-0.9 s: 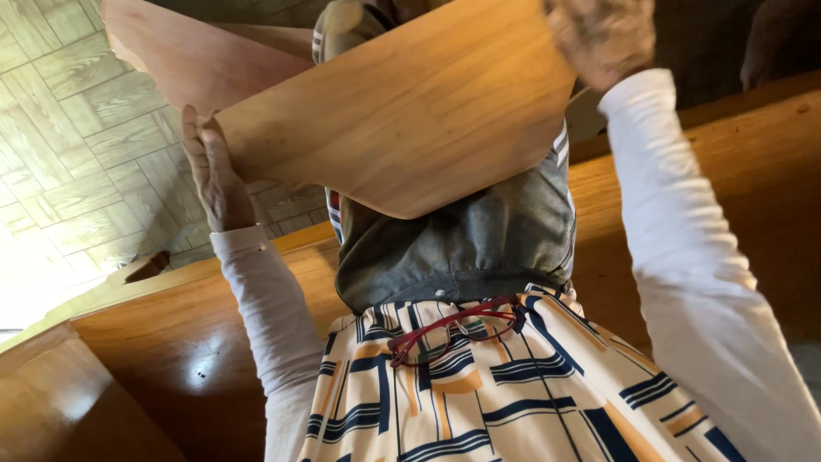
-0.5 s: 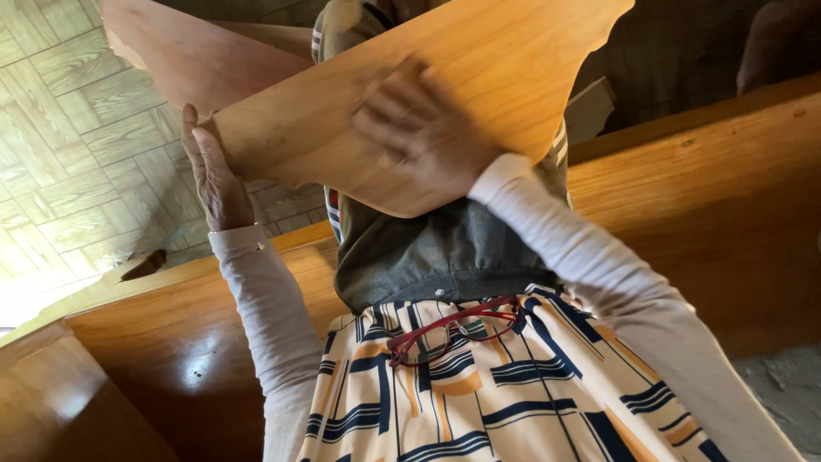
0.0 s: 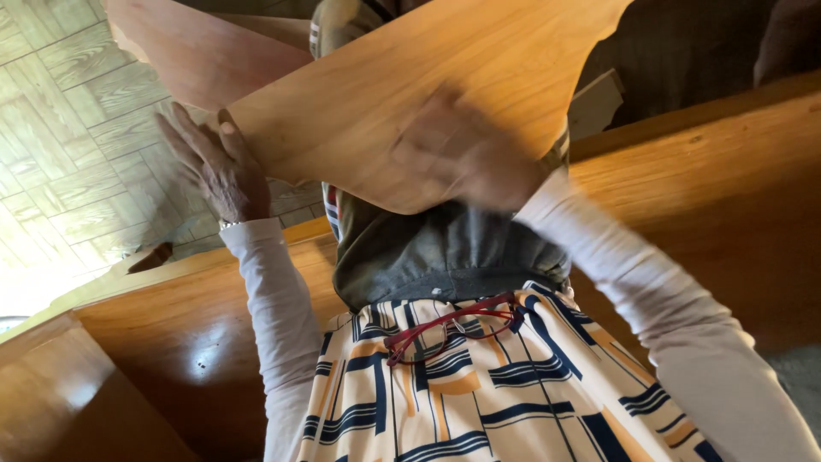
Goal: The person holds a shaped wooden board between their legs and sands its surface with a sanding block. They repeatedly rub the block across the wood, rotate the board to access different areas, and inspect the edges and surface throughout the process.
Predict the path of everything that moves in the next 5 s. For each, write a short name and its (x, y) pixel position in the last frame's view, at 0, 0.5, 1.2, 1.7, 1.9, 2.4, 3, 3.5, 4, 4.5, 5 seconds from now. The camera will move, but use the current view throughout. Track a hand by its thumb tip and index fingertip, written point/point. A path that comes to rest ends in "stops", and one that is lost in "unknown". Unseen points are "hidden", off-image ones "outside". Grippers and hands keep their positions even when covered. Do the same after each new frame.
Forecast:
shaped light-brown wooden board: (410, 105) (412, 106) (426, 93) (412, 99) (414, 109) (422, 100) (414, 105) (438, 104) (428, 95) (437, 92) (431, 101)
reddish sandpaper sanding block: (434, 122) (710, 40) (648, 105) (643, 116) (634, 98) (680, 72) (697, 80) (691, 59) outside (383, 64) (452, 26)
left hand: (229, 122)/(178, 100) (550, 173)/(535, 99) (529, 140)/(540, 78) outside (610, 7)/outside (208, 158)/(191, 155) (537, 7)/outside (509, 14)/outside (207, 130)/(213, 123) (221, 124)/(221, 114) (212, 109)/(221, 114)
right hand: (433, 156)/(399, 141) (733, 28)/(723, 8) (689, 93)/(665, 90) (693, 116)/(659, 101) (689, 97)/(660, 74) (736, 84)/(718, 38) (756, 87)/(736, 53) (747, 64)/(721, 43) outside (366, 121)/(340, 82) (445, 69)/(409, 33)

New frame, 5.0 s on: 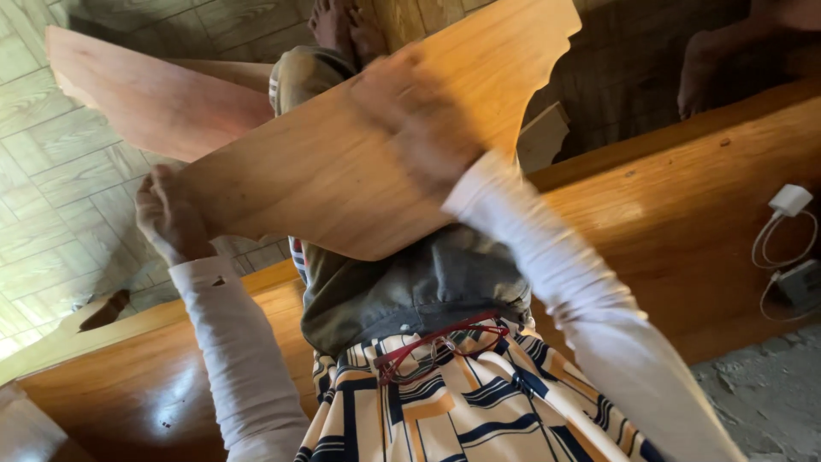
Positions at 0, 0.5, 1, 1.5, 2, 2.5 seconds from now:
shaped light-brown wooden board: (385, 148) (381, 134) (396, 124) (381, 128) (387, 123) (380, 128)
reddish sandpaper sanding block: (398, 87) (504, 48) (358, 173) (577, 49) (535, 85) (458, 130)
left hand: (160, 167)/(170, 170) (148, 117)/(176, 137) (149, 117)/(181, 131) (154, 108)/(182, 123) stops
right hand: (394, 125)/(357, 94) (487, 81)/(476, 35) (346, 220)/(320, 199) (550, 63)/(542, 23) (525, 93)/(532, 72) (432, 153)/(417, 137)

